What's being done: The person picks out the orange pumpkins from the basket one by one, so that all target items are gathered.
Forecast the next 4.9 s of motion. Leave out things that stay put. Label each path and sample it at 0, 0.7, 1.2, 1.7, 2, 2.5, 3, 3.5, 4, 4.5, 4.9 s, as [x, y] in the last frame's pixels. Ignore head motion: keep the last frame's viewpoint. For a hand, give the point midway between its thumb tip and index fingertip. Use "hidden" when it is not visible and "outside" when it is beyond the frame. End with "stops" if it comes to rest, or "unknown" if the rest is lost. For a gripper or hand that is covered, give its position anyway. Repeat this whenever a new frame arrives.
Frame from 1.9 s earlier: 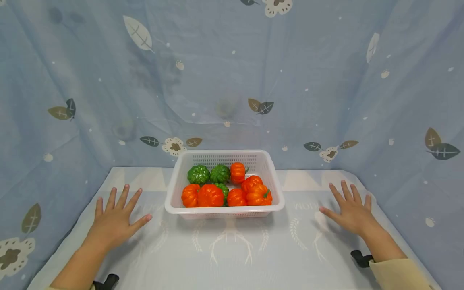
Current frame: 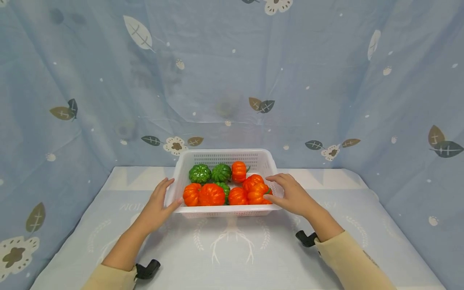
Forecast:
orange pumpkin: [260, 195] [258, 194] [258, 191] [276, 174] [297, 170] [300, 176] [297, 182] [296, 182] [295, 178] [291, 176] [291, 176]
right hand: [262, 189] [253, 193] [254, 188] [274, 170] [294, 165] [299, 170] [295, 175] [296, 180] [295, 174] [293, 171] [293, 171]

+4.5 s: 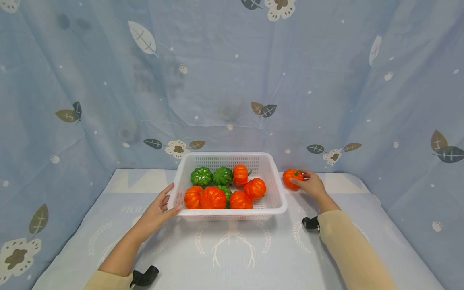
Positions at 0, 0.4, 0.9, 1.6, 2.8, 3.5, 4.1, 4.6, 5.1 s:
orange pumpkin: [254, 189] [254, 189] [254, 189] [254, 189] [254, 189] [253, 190] [257, 183] [272, 176] [301, 176]
right hand: [295, 175] [295, 174] [299, 173] [284, 175] [250, 183] [252, 185] [257, 180] [275, 173] [304, 173]

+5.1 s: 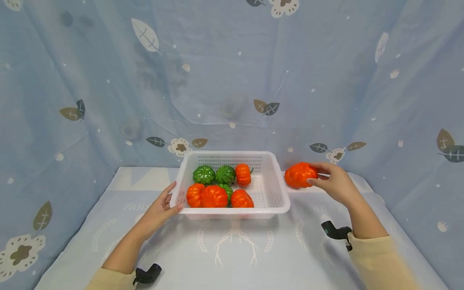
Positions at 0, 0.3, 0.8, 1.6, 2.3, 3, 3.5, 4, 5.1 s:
orange pumpkin: [304, 175] [320, 178] [328, 186] [325, 187] [323, 184] [321, 185] [321, 184] [318, 182] [317, 180]
right hand: [307, 173] [322, 177] [329, 183] [324, 181] [320, 180] [319, 181] [321, 180] stops

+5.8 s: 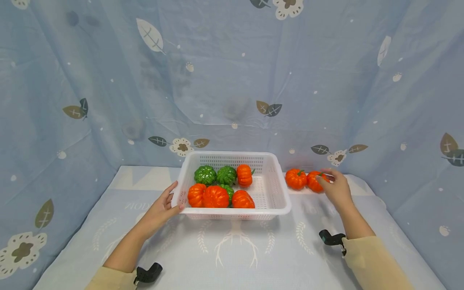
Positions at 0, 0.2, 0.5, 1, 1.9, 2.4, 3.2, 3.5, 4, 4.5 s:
orange pumpkin: [243, 201] [243, 201] [243, 201] [243, 201] [243, 199] [244, 199] [251, 199] [256, 194] [278, 183] [313, 174]
right hand: [317, 174] [308, 174] [285, 176] [253, 185] [236, 194] [237, 195] [246, 196] [254, 188] [278, 179] [316, 172]

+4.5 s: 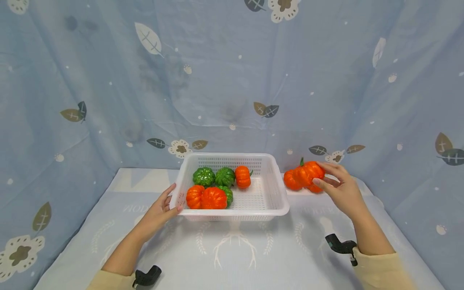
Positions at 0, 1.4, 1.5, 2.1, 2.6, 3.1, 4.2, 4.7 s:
orange pumpkin: [310, 175] [344, 179] [343, 180] [340, 183] stops
right hand: [314, 172] [349, 177] [348, 178] [346, 182] [346, 185] [345, 185] [347, 177] [331, 165]

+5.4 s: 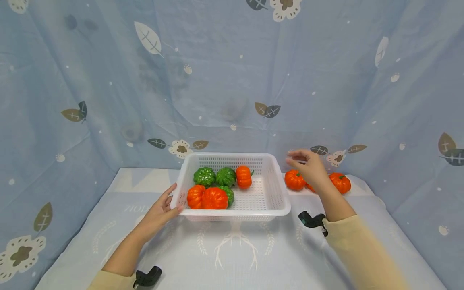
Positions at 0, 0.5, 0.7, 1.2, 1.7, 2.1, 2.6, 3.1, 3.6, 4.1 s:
orange pumpkin: [244, 176] [244, 176] [244, 176] [244, 176] [243, 177] [243, 177] [245, 174] [259, 165] [290, 167] [315, 185]
right hand: [285, 158] [255, 158] [250, 157] [240, 165] [239, 170] [240, 171] [242, 168] [259, 159] [290, 161] [314, 178]

